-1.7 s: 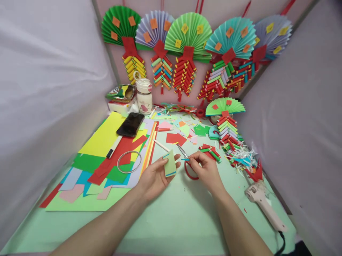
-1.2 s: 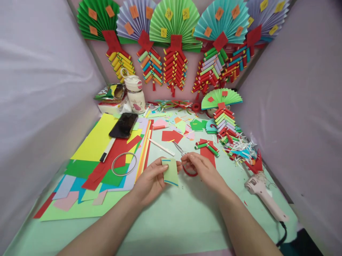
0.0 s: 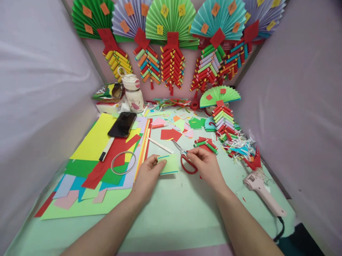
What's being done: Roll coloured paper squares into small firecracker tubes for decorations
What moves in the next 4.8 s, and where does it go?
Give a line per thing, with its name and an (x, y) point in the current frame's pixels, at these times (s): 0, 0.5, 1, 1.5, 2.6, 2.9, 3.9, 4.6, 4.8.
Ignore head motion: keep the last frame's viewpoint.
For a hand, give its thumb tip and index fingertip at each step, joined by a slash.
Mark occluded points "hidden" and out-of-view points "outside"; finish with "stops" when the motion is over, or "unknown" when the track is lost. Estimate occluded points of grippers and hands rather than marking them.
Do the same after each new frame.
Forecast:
light green paper square: (169, 164) (170, 167) (171, 168) (172, 168) (172, 171) (170, 174) (168, 171) (166, 173) (164, 174)
thin teal paper strip: (183, 153) (171, 161) (171, 162) (171, 163) (171, 164) (171, 167) (170, 168) hidden hidden
left hand: (168, 161)/(167, 162) (170, 165)/(169, 165) (171, 167)/(171, 166) (171, 167)/(172, 167) (174, 168)/(172, 165) (172, 168)/(173, 167) stops
right hand: (186, 155)/(187, 158) (179, 162)/(177, 164) (180, 161)/(180, 166) (180, 161)/(182, 166) (180, 163)/(184, 155) (178, 166)/(180, 158) (180, 166)/(180, 168) (180, 166)/(179, 170) (181, 163)/(181, 165)

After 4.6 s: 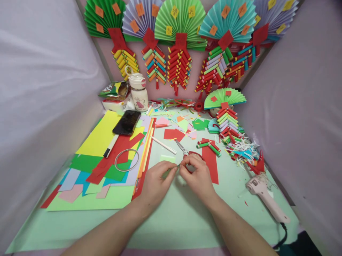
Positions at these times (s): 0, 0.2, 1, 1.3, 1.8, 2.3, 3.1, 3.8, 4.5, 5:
light green paper square: (169, 172) (167, 173) (174, 175) (179, 163) (174, 164) (171, 164) (169, 162) (178, 159) stops
thin teal paper strip: hidden hidden (171, 165) (179, 154) hidden hidden hidden hidden hidden hidden
left hand: (175, 169)/(179, 170) (175, 168)/(177, 169) (176, 165)/(176, 166) (174, 161)/(175, 165) (165, 153)/(176, 161) (171, 163)/(166, 156) (170, 162)/(165, 153) (176, 169)/(174, 156) (181, 181)/(178, 154) (177, 171)/(175, 155)
right hand: (183, 166)/(182, 169) (185, 163)/(184, 165) (181, 162)/(181, 165) (191, 152)/(187, 157) (186, 166)/(182, 166) (192, 157)/(191, 152) (184, 167)/(178, 156) (185, 166)/(182, 158) (188, 164)/(183, 156) (191, 163)/(186, 148)

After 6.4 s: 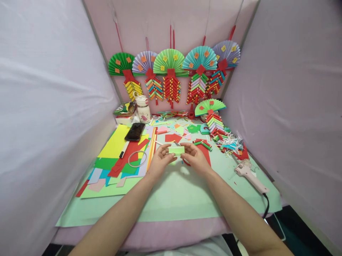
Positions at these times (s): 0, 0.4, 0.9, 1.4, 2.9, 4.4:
left hand: (175, 153)/(172, 146) (175, 155)/(172, 149) (175, 156)/(175, 154) (174, 156)/(174, 155) (173, 159)/(175, 151) (174, 152)/(174, 151)
right hand: (182, 154)/(181, 145) (181, 156)/(179, 148) (183, 156)/(178, 155) (182, 156)/(181, 155) (182, 158)/(180, 156) (179, 154)/(177, 154)

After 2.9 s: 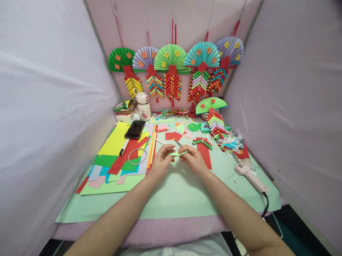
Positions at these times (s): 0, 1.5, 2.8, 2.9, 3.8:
left hand: (173, 157)/(175, 149) (174, 150)/(175, 149) (177, 155)/(177, 150) stops
right hand: (183, 156)/(181, 154) (179, 152)/(178, 152) (176, 159)/(172, 153) stops

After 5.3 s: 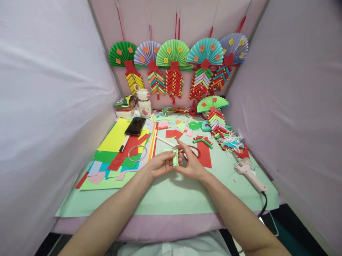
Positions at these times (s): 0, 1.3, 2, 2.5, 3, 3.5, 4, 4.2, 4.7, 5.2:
left hand: (176, 154)/(180, 152) (178, 156)/(178, 154) (180, 159)/(179, 156) (179, 159)/(180, 157) (179, 160)/(179, 158) (179, 158)/(177, 156) (173, 151)/(172, 150) (174, 153)/(174, 151) (175, 153)/(174, 151) (176, 155)/(176, 153)
right hand: (175, 167)/(177, 141) (174, 166)/(177, 142) (180, 154)/(178, 153) (180, 155)/(179, 155) (180, 155)/(179, 155) (180, 155)/(179, 157) (200, 158)/(200, 160) (232, 134)/(232, 138) (215, 135)/(215, 127) (174, 166)/(173, 140)

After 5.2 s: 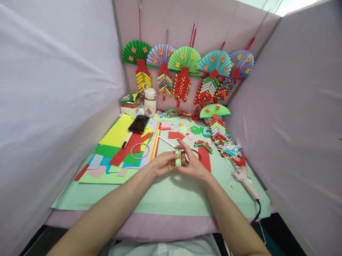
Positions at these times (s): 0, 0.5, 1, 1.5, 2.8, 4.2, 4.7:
light green paper square: (178, 158) (180, 158) (181, 160) (181, 160) (178, 151) (158, 141) (163, 144)
white rolling stick: (167, 142) (167, 142) (167, 142) (167, 142) (167, 142) (168, 144) (182, 143)
left hand: (181, 157)/(181, 154) (182, 156)/(184, 154) (179, 155)/(186, 155) (181, 155)/(184, 157) (177, 151)/(176, 147) (154, 140)/(152, 137) (159, 141)/(157, 141)
right hand: (178, 167)/(180, 141) (177, 168)/(184, 143) (182, 170)/(188, 143) (179, 169)/(186, 144) (184, 155)/(186, 151) (173, 145)/(173, 145) (191, 150)/(191, 150)

